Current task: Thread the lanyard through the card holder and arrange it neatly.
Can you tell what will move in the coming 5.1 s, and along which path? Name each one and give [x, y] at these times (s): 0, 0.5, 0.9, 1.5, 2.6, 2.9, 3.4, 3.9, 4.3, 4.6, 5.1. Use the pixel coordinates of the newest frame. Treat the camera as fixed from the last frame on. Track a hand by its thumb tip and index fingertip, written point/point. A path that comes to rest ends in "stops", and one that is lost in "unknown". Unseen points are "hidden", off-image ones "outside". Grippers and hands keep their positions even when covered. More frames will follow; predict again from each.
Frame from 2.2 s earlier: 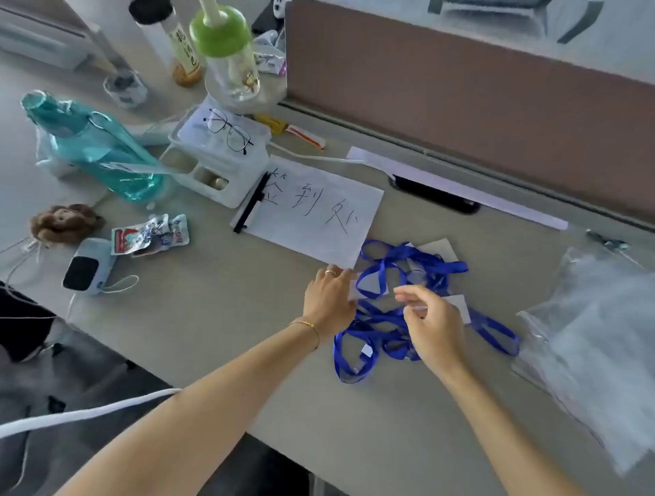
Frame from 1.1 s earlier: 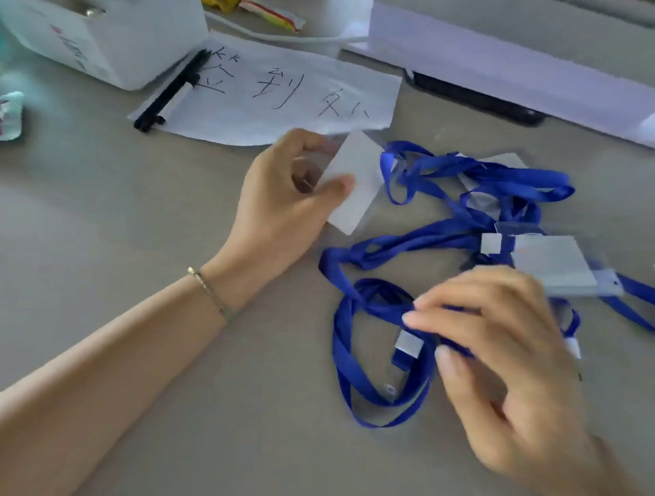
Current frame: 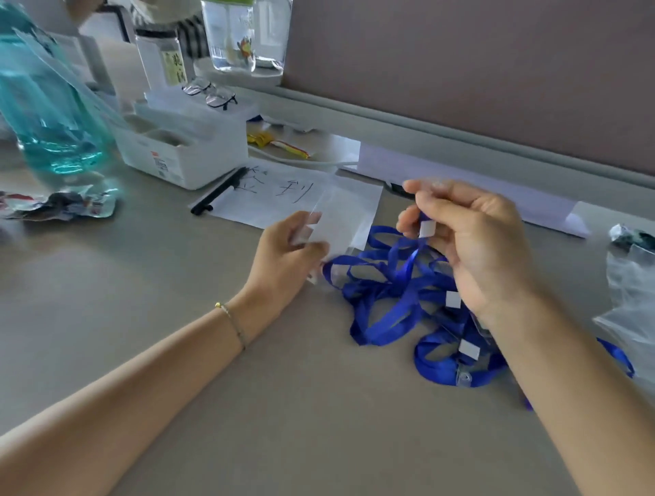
clear card holder with white card: [336, 227] [417, 192] [428, 195] [403, 160] [414, 130] [422, 143] [401, 262] [387, 208] [390, 149] [400, 121] [411, 239]
blue lanyard: [394, 291] [426, 274] [427, 277] [418, 259] [408, 227] [405, 228] [422, 239] [415, 200] [391, 194] [385, 175] [379, 244]
left hand: [320, 248]/[325, 221] [395, 199]/[426, 184] [414, 205]/[444, 174] [390, 154]/[411, 143] [379, 116]/[393, 120] [390, 124]/[401, 125] [419, 217]/[410, 224] [380, 166]/[370, 185] [363, 116]/[369, 133] [357, 95]/[378, 103] [413, 184]/[408, 199]
right hand: [420, 196]/[407, 188] [463, 168]/[455, 157] [472, 191]/[461, 184] [412, 188]/[411, 185] [396, 199]/[395, 209] [395, 221]/[397, 238] [433, 223]/[455, 243] [431, 186]/[446, 213] [399, 201]/[411, 226] [399, 214]/[413, 236] [412, 222]/[420, 262]

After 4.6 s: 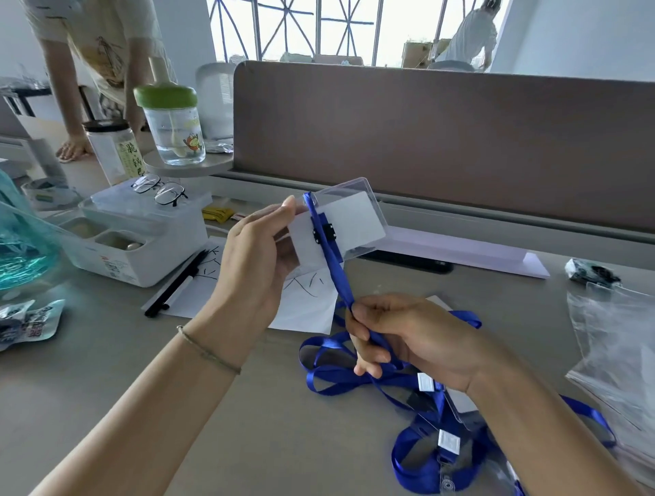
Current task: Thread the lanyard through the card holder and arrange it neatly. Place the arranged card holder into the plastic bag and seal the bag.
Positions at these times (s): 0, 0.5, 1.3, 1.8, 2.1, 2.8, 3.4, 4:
clear card holder with white card: [338, 225] [362, 353] [355, 294] [368, 265] [382, 260] outside outside outside
blue lanyard: [336, 266] [341, 338] [350, 286] [358, 264] [368, 262] outside outside outside
left hand: [294, 203]/[315, 210] [359, 289]/[355, 309] [339, 252]/[336, 276] [339, 250]/[352, 267] [346, 257]/[357, 271] [632, 366]/[651, 386] outside outside
right hand: [353, 311]/[368, 340] [367, 318]/[383, 355] [368, 281]/[361, 309] [361, 277]/[351, 312] [382, 277]/[372, 293] outside outside outside

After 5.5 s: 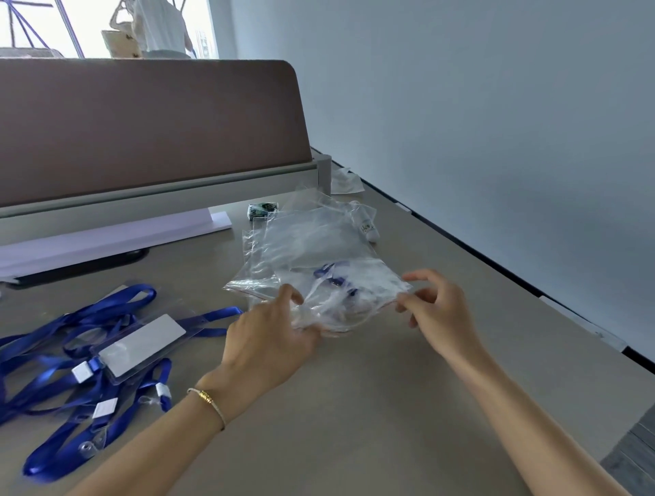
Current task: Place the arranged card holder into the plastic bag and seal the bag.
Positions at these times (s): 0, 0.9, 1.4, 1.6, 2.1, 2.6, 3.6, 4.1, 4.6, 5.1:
clear card holder with white card: [336, 285] [325, 329] outside outside [350, 412] [350, 426] [349, 454] [349, 454] [349, 446] [332, 411]
blue lanyard: [336, 280] [334, 373] outside outside [340, 465] [345, 485] [345, 485] [345, 485] [330, 437] [309, 391]
clear zip plastic bag: [330, 274] [326, 233] [321, 295] [340, 339] [343, 364] [325, 358] [330, 396] [340, 407] [337, 382] [331, 353]
left hand: [318, 322]/[304, 302] [219, 126]/[231, 120] [14, 32]/[130, 74] [154, 185]/[209, 190] [319, 336]/[325, 337] [322, 381]/[324, 375] [315, 344]/[320, 304] [299, 308]/[308, 291] [266, 277]/[268, 280] [259, 267]/[265, 251]
right hand: [398, 295]/[399, 282] [434, 152]/[430, 142] [546, 85]/[476, 96] [448, 186]/[416, 180] [354, 336]/[339, 338] [347, 385]/[336, 380] [324, 352]/[325, 305] [326, 316]/[323, 303] [320, 278]/[313, 278] [274, 267]/[273, 265]

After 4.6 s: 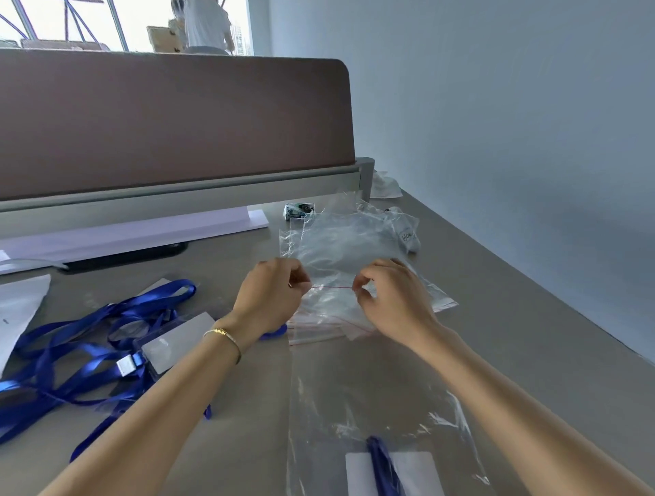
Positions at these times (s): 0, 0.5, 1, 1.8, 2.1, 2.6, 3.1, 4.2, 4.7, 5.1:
clear card holder with white card: [394, 476] [380, 437] [379, 433] [379, 433] [378, 432] [376, 430] [369, 425] [361, 418] [357, 416] [355, 413]
blue lanyard: [385, 470] [366, 418] [368, 411] [365, 410] [363, 409] [359, 408] [354, 404] [344, 398] stops
clear zip plastic bag: [374, 399] [368, 366] [370, 367] [367, 366] [367, 363] [362, 362] [351, 360] [335, 358] [333, 354] [330, 351]
left hand: [306, 283]/[308, 286] [301, 273]/[309, 256] [302, 286]/[301, 263] [303, 276]/[305, 277] [302, 279]/[303, 273] [296, 271]/[298, 272] [286, 267]/[286, 265] [294, 264]/[297, 264] [289, 262]/[290, 259] [285, 260]/[284, 258]
right hand: [362, 289]/[355, 288] [316, 273]/[315, 272] [309, 283]/[307, 285] [313, 274]/[310, 277] [312, 270]/[313, 272] [314, 270]/[313, 272] [317, 265]/[323, 262] [316, 263]/[315, 264] [322, 255]/[327, 253] [331, 251]/[336, 249]

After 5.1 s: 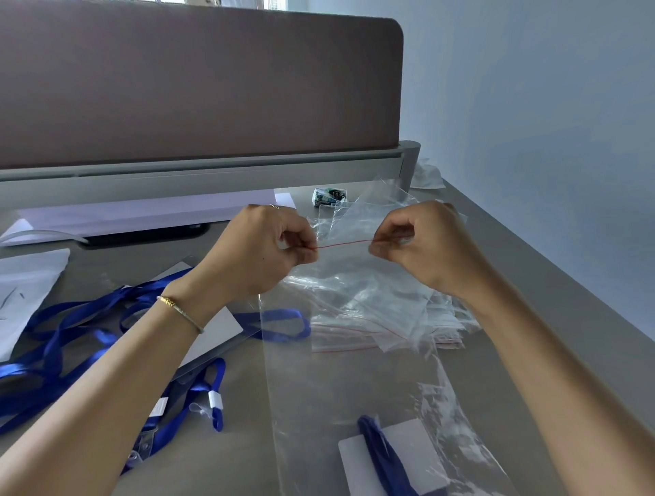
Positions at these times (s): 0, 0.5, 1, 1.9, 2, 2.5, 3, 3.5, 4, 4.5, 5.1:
clear card holder with white card: [392, 460] [387, 456] [382, 452] [384, 464] [385, 467] [388, 491] [384, 404] [375, 396] [369, 386] [381, 392] [389, 397]
blue lanyard: [387, 460] [384, 459] [382, 459] [387, 480] [389, 485] outside [381, 399] [369, 390] [369, 383] [381, 402] [383, 404]
clear zip plastic bag: [360, 368] [356, 367] [356, 363] [375, 417] [378, 421] [383, 441] [375, 381] [371, 369] [369, 370] [381, 391] [388, 402]
left hand: [314, 256]/[314, 255] [308, 253]/[306, 251] [303, 251]/[303, 248] [346, 365]/[365, 365] [357, 410]/[369, 404] outside/[372, 431] [316, 389]/[325, 388] [343, 410]/[347, 357] [338, 406]/[343, 360] [335, 368]/[336, 316] [331, 359]/[326, 348]
right hand: [369, 250]/[375, 248] [378, 244]/[388, 244] [391, 243]/[380, 238] [405, 351]/[387, 354] [404, 399]/[392, 393] outside/[407, 449] [431, 374]/[406, 358] [410, 419]/[389, 368] [418, 377]/[401, 351] [417, 376]/[415, 337] [431, 373]/[463, 379]

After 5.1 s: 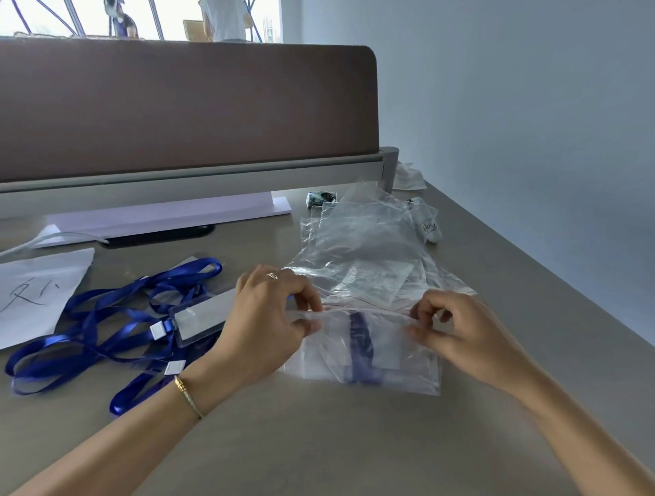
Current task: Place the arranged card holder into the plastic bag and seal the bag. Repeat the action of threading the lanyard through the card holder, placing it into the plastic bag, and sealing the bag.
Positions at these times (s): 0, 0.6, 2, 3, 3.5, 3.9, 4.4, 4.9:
clear card holder with white card: [365, 345] [344, 287] [252, 223] [227, 230] [227, 230] [227, 230] hidden hidden
blue lanyard: [361, 350] [346, 291] [256, 223] [227, 230] [227, 230] [227, 230] hidden hidden
clear zip plastic bag: [365, 350] [332, 291] [238, 214] [169, 225] [169, 225] [169, 225] [169, 225] hidden
clear card holder with white card: [205, 315] [205, 315] [205, 315] [179, 313] [124, 272] [106, 253] [138, 279] [157, 293]
blue lanyard: [92, 335] [92, 335] [92, 335] [92, 335] [75, 348] [84, 343] [140, 297] [146, 304]
left hand: [321, 321]/[315, 309] [295, 294]/[279, 267] [208, 231]/[215, 212] [150, 288]/[158, 287] [108, 262]/[112, 258] [112, 254]/[111, 252] [126, 284]/[126, 280] [139, 291]/[133, 298]
right hand: [402, 330]/[427, 332] [379, 243]/[373, 237] [287, 229]/[276, 220] [215, 261]/[196, 264] [115, 298]/[153, 316] [107, 291]/[134, 308] [170, 252]/[160, 250] [158, 230]/[145, 218]

